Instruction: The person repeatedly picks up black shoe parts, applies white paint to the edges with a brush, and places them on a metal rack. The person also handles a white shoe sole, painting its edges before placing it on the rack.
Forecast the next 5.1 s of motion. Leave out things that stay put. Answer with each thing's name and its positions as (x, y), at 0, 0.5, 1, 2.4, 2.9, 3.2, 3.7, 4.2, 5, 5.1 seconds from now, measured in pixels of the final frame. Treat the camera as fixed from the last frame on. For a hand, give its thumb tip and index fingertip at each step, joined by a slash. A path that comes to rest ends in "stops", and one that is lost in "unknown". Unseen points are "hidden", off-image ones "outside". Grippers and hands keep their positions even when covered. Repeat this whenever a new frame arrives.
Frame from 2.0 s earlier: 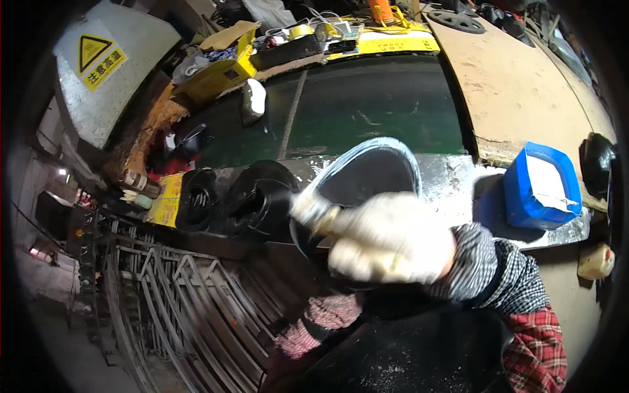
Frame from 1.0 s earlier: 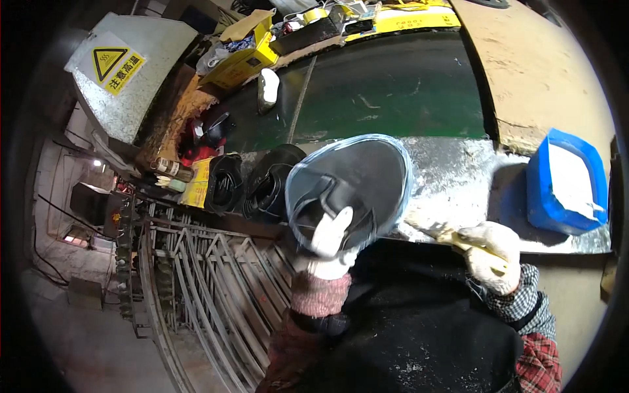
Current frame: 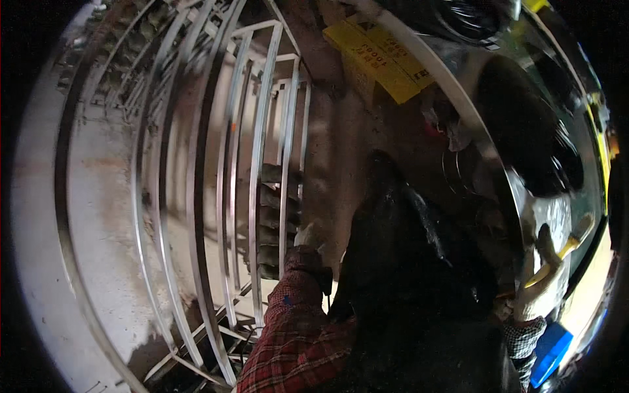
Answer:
wooden-handled paintbrush: (567, 248) hidden hidden (576, 311) (552, 348) (553, 347) (533, 305) (550, 299) (543, 288) (527, 313)
shoe last with white sole: hidden hidden hidden (450, 196) (539, 304) (531, 282) (518, 261) (538, 288) (510, 256) (515, 259)
left hand: (318, 231)/(312, 229) (291, 200)/(288, 206) (291, 193)/(291, 200) (385, 203)/(417, 193) (524, 266)/(519, 271) (495, 236)/(489, 275) (464, 227)/(477, 263) (497, 242)/(512, 272) (458, 230)/(472, 253) (460, 227)/(479, 252)
right hand: (535, 252)/(550, 244) (538, 286)/(546, 280) (531, 275)/(538, 268) (558, 328)/(567, 321) (557, 347)/(553, 346) (554, 361)/(554, 353) (545, 308)/(546, 293) (553, 302)/(550, 298) (531, 307)/(544, 296) (524, 327)/(536, 314)

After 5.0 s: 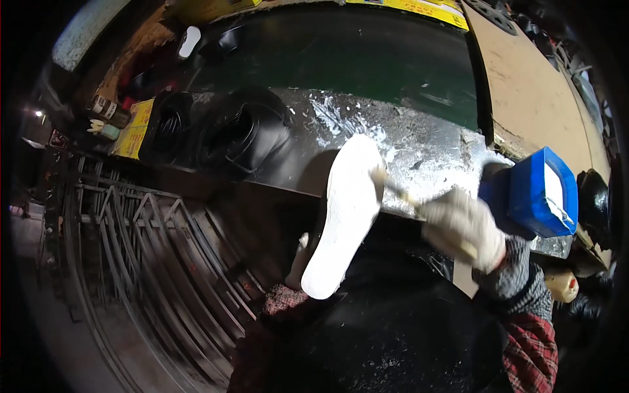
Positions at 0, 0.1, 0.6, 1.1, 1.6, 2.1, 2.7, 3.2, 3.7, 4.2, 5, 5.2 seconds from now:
wooden-handled paintbrush: (413, 201) (415, 246) (419, 188) (461, 208) (554, 175) (579, 217) (432, 121) (341, 193) (451, 264) (437, 258) (420, 196) (392, 151)
shoe last with white sole: (344, 216) (346, 215) (358, 203) (306, 13) (306, 13) (306, 13) (306, 13) (306, 13) (306, 13) (306, 13) (306, 13) hidden
black shoe upper: (170, 126) (170, 126) (170, 126) (170, 126) (176, 110) (127, 111) (330, 185) (372, 137) (359, 145) (315, 169) (281, 30) hidden
left hand: (302, 236)/(340, 238) (299, 233)/(341, 234) (307, 208)/(344, 209) (293, 104)/(295, 83) (193, 125)/(189, 113) (103, 160)/(121, 138) (351, 201)/(349, 175) (358, 199)/(361, 179) (359, 172)/(364, 169) (340, 192)/(340, 156) (269, 226)/(285, 227) (266, 292)/(265, 285)
right hand: (429, 230)/(420, 208) (440, 258)/(430, 235) (425, 207)/(411, 187) (472, 230)/(473, 211) (557, 213)/(557, 196) (581, 217)/(579, 216) (459, 168)/(451, 137) (358, 243)/(342, 177) (488, 247)/(484, 230) (458, 266)/(439, 252) (444, 223)/(441, 203) (392, 202)/(390, 177)

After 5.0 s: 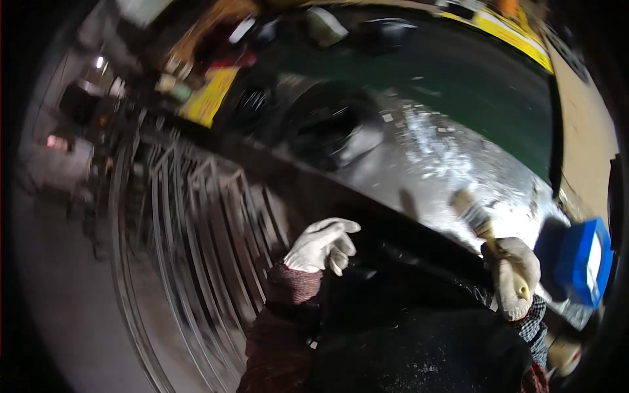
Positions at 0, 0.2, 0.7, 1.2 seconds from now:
wooden-handled paintbrush: (486, 234) (479, 190) hidden hidden
left hand: (338, 227)/(352, 230) (308, 283)/(309, 276) (302, 262)/(297, 267) (288, 263)/(290, 265)
right hand: (500, 264)/(502, 245) (466, 237)/(469, 212) (455, 212)/(470, 189) (501, 225)/(510, 194)

